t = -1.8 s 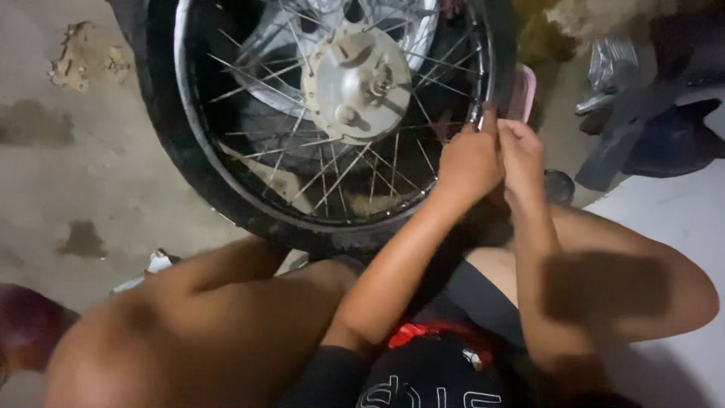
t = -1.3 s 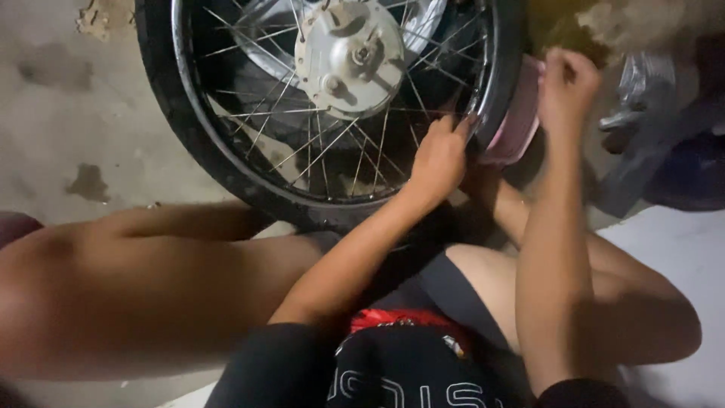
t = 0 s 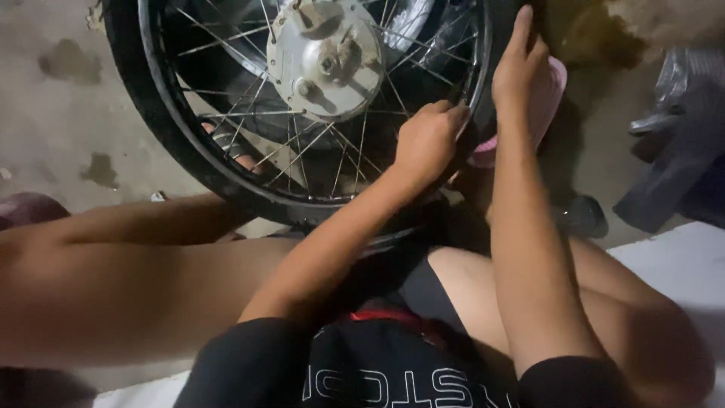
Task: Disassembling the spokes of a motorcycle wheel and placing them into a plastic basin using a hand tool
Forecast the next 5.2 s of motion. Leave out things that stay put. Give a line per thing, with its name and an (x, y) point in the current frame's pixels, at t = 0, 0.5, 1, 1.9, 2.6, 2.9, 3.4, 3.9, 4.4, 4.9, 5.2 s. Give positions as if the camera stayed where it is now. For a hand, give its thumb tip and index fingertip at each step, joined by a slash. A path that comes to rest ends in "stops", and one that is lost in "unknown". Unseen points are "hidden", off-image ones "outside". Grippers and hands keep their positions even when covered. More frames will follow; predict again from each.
left hand: (464, 128)/(458, 121) (448, 147)/(441, 147) (449, 143)/(447, 134) (467, 104)/(462, 109) (473, 87)/(465, 84) (462, 111)/(457, 106) (472, 84)/(467, 87) (455, 124)/(456, 121) (459, 94)/(463, 96) (478, 100)/(473, 97) (460, 98)/(471, 86)
right hand: (527, 12)/(516, 28) (530, 7)/(525, 35) (524, 10)/(519, 27) outside/(505, 28) (526, 4)/(501, 39) (528, 4)/(515, 38) (525, 5)/(500, 54) (527, 11)/(519, 52) (528, 6)/(505, 22) (538, 4)/(517, 43) (530, 3)/(515, 30)

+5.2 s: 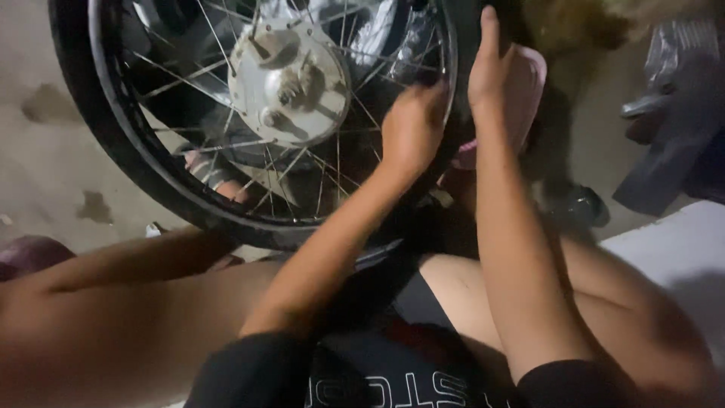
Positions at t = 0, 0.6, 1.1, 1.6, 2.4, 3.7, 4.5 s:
left hand: (436, 108)/(446, 95) (452, 74)/(452, 70) (443, 102)/(448, 90) (445, 92)/(451, 80) (440, 99)/(449, 84) (441, 106)/(436, 112) (445, 94)/(450, 90)
right hand: (494, 9)/(485, 33) (492, 15)/(485, 40) (492, 3)/(476, 66) (486, 14)/(469, 66) (487, 14)/(488, 76) (492, 11)/(487, 15) (490, 15)/(486, 14)

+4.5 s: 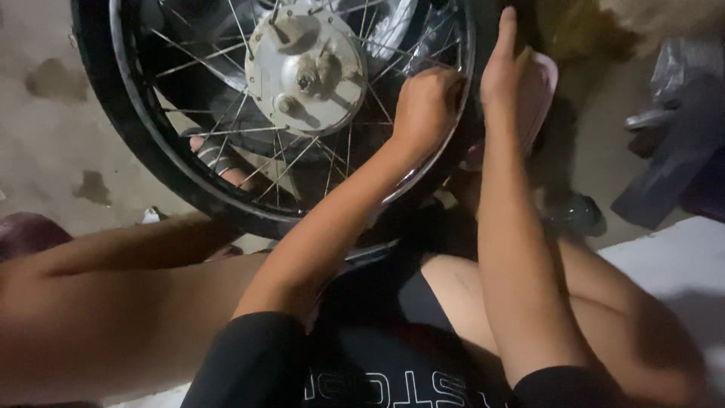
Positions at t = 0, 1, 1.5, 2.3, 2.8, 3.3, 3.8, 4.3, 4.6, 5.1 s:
left hand: (461, 88)/(466, 85) (456, 81)/(466, 76) (460, 85)/(457, 86) (413, 165)/(414, 165) (448, 105)/(453, 100) (438, 116)/(444, 116) (441, 107)/(449, 100) (456, 85)/(451, 89) (436, 137)/(436, 131) (442, 146)/(440, 141)
right hand: (513, 11)/(507, 11) (516, 6)/(492, 54) (514, 8)/(506, 55) (503, 22)/(497, 53) (504, 18)/(489, 59) (506, 16)/(499, 72) (509, 20)/(499, 69) (507, 12)/(486, 61) (511, 15)/(494, 54) (509, 10)/(496, 62)

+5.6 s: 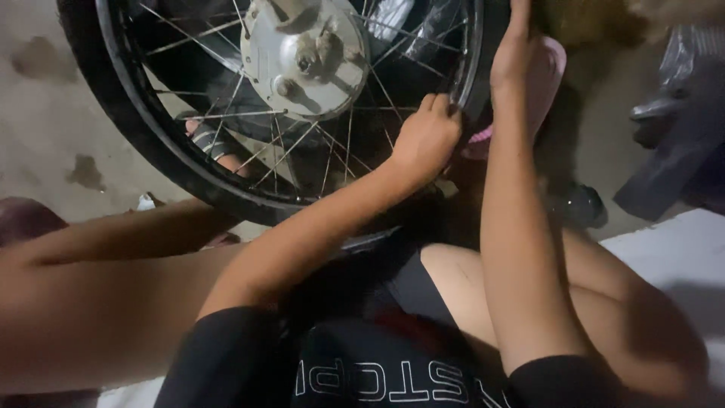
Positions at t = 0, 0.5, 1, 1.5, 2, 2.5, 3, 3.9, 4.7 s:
left hand: (448, 126)/(448, 121) (446, 118)/(455, 106) (462, 89)/(464, 79) (458, 85)/(463, 76) (452, 115)/(454, 104) (447, 125)/(446, 121) (453, 103)/(462, 88) (409, 166)/(403, 167) (447, 131)/(448, 128)
right hand: outside/(513, 53) outside/(511, 48) outside/(507, 28) outside/(498, 31) outside/(503, 53) outside/(496, 51) outside/(507, 8) (520, 28)/(521, 46) (495, 79)/(485, 64)

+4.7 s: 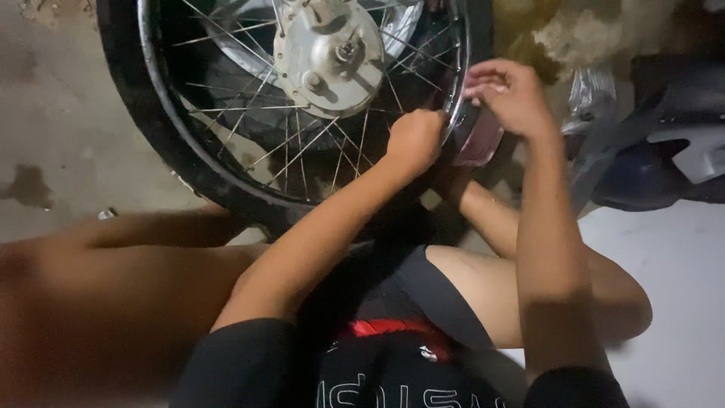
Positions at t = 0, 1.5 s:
left hand: (437, 132)/(436, 131) (479, 115)/(479, 110)
right hand: (477, 87)/(470, 75) (463, 129)/(473, 120)

